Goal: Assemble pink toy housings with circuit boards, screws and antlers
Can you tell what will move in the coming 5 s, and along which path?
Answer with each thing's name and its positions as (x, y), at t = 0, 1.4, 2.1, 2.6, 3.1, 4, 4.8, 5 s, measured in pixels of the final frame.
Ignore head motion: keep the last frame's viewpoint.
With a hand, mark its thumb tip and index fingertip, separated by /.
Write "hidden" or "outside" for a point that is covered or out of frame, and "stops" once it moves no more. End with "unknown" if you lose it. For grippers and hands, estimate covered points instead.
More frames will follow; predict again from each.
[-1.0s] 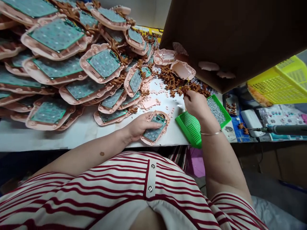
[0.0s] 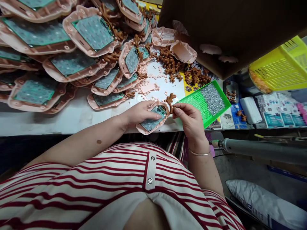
pink toy housing with circuit board: (153, 118) (154, 123) (151, 118) (126, 78) (87, 46) outside stops
brown plastic antlers: (170, 102) (166, 108) (162, 103) (139, 49) (103, 16) outside stops
pink toy housing: (184, 52) (184, 52) (184, 52) (184, 52) (184, 52) (185, 49) (162, 95) (158, 92)
circuit board with wired speaker: hidden hidden hidden hidden hidden (184, 53) (163, 104) (158, 101)
left hand: (164, 119)/(166, 113) (163, 124)/(163, 117) (162, 119)/(163, 114) (150, 73)/(134, 49) outside (172, 103)/(176, 103) (157, 88)/(173, 99) (148, 84)/(171, 90)
right hand: (173, 108)/(173, 106) (163, 106)/(166, 106) (169, 108)/(168, 108) (173, 113)/(171, 109) (171, 117)/(168, 116) (195, 38)/(193, 42) (197, 85)/(182, 78) (183, 97)/(161, 101)

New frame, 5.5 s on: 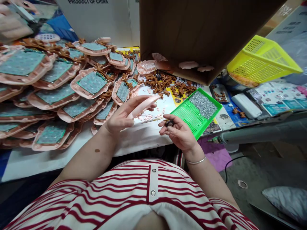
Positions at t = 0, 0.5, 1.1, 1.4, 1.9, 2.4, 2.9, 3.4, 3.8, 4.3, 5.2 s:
pink toy housing: (143, 106) (146, 109) (149, 112) (151, 120) (147, 127) (156, 124) (150, 129) (151, 137) (141, 122) (149, 142) (151, 141)
circuit board with wired speaker: hidden hidden hidden hidden (173, 144) (169, 144) (166, 143) (161, 138) (159, 134) (170, 130) (173, 123)
left hand: (137, 125)/(150, 98) (136, 106)/(154, 103) (147, 116)/(158, 106) (149, 129)/(159, 113) (158, 142)/(148, 121) (153, 136)/(151, 130) (149, 141)/(163, 114) (156, 129)/(159, 123) (147, 115)/(145, 108) (158, 132)/(159, 131) (161, 133)/(161, 134)
right hand: (167, 127)/(165, 116) (159, 128)/(156, 118) (155, 114)/(155, 108) (157, 116)/(155, 112) (183, 126)/(183, 118) (161, 131)/(161, 126) (164, 125)/(164, 118) (157, 128)/(152, 119) (153, 143)/(154, 117) (164, 135)/(161, 134) (170, 120)/(175, 106)

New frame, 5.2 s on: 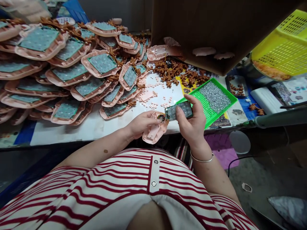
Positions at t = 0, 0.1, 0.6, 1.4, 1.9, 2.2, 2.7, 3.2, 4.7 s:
pink toy housing: (155, 128) (156, 129) (158, 133) (158, 134) (159, 132) (158, 129) (157, 126) (155, 128) (154, 123)
circuit board with wired speaker: (179, 111) (178, 111) (175, 112) (175, 115) (172, 115) (165, 122) (158, 127) (155, 128) (155, 123)
left hand: (166, 120)/(166, 122) (165, 123)/(166, 121) (166, 126)/(167, 119) (164, 130)/(165, 125) (165, 126)/(163, 124) (162, 122)/(165, 117) (162, 118)/(165, 113) (151, 125)/(160, 114) (163, 121)/(164, 111)
right hand: (176, 108)/(183, 94) (175, 109)/(180, 96) (173, 111)/(176, 95) (170, 125)/(174, 105) (173, 114)/(171, 113) (168, 126)/(165, 124) (160, 135)/(158, 134) (154, 138)/(155, 136) (153, 131)/(157, 107)

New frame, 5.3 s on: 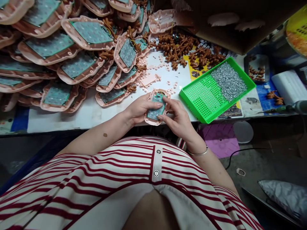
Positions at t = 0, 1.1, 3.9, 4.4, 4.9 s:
pink toy housing: (156, 107) (168, 113) (176, 116) (176, 116) (173, 110)
circuit board with wired speaker: (156, 107) (168, 114) (176, 117) (176, 117) (173, 111)
grey electric screwdriver: (297, 108) outside hidden (297, 86) outside
left hand: (165, 106)/(165, 98) (178, 115)/(179, 104) (187, 117)/(186, 108) (187, 117)/(186, 109) (185, 110)/(182, 101)
right hand: (158, 116)/(160, 97) (301, 104)/outside unknown

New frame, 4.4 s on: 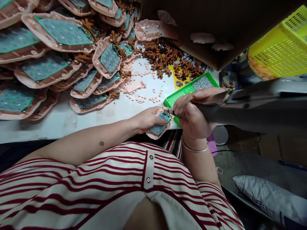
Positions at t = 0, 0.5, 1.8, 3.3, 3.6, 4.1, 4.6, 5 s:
pink toy housing: (160, 123) (157, 117) (150, 106) (152, 92) (146, 98) (146, 101) (140, 86) (143, 104)
circuit board with wired speaker: (160, 124) (157, 118) (150, 106) hidden (147, 100) (146, 104) (144, 104) (143, 105)
grey electric screwdriver: (247, 111) (258, 103) (234, 121) (276, 101) stops
left hand: (169, 125)/(169, 116) (167, 118)/(166, 108) (160, 106)/(158, 98) (144, 100)/(155, 88) (149, 106)/(153, 92) (145, 108)/(152, 94) (142, 96)/(146, 78) (150, 104)/(154, 94)
right hand: (186, 107)/(194, 96) (212, 96)/(214, 89) (172, 118)/(173, 120) outside (167, 112)/(167, 108) (154, 101)/(152, 100) (181, 90)/(181, 86) (179, 69)/(176, 69)

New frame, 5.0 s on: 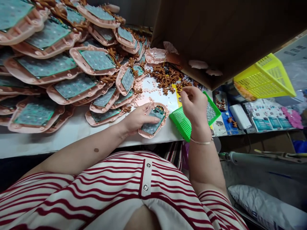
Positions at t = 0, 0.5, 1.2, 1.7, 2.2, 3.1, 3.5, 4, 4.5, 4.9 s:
pink toy housing: (153, 120) (149, 114) (147, 113) (149, 120) (148, 121) (148, 127) (148, 127) (147, 126) (147, 126) (115, 81)
circuit board with wired speaker: (153, 121) (149, 115) (147, 115) (149, 121) (149, 121) (149, 128) (149, 128) (148, 127) (148, 126) (116, 81)
brown plastic antlers: hidden (172, 93) (166, 103) (165, 102) (161, 104) (161, 116) (162, 115) (160, 116) (158, 111) (121, 43)
left hand: (162, 121)/(163, 112) (157, 113)/(156, 106) (156, 112)/(156, 104) (159, 121)/(159, 113) (158, 122)/(159, 115) (156, 131)/(158, 122) (156, 130)/(159, 120) (155, 130)/(157, 122) (157, 128)/(159, 122) (129, 78)/(114, 36)
right hand: (183, 91)/(179, 91) (177, 92)/(174, 90) (170, 108)/(171, 106) (168, 106)/(170, 103) (166, 110)/(165, 106) (158, 114)/(159, 109) (158, 112)/(162, 109) (157, 113)/(159, 109) (161, 115)/(162, 109) (175, 111)/(173, 108)

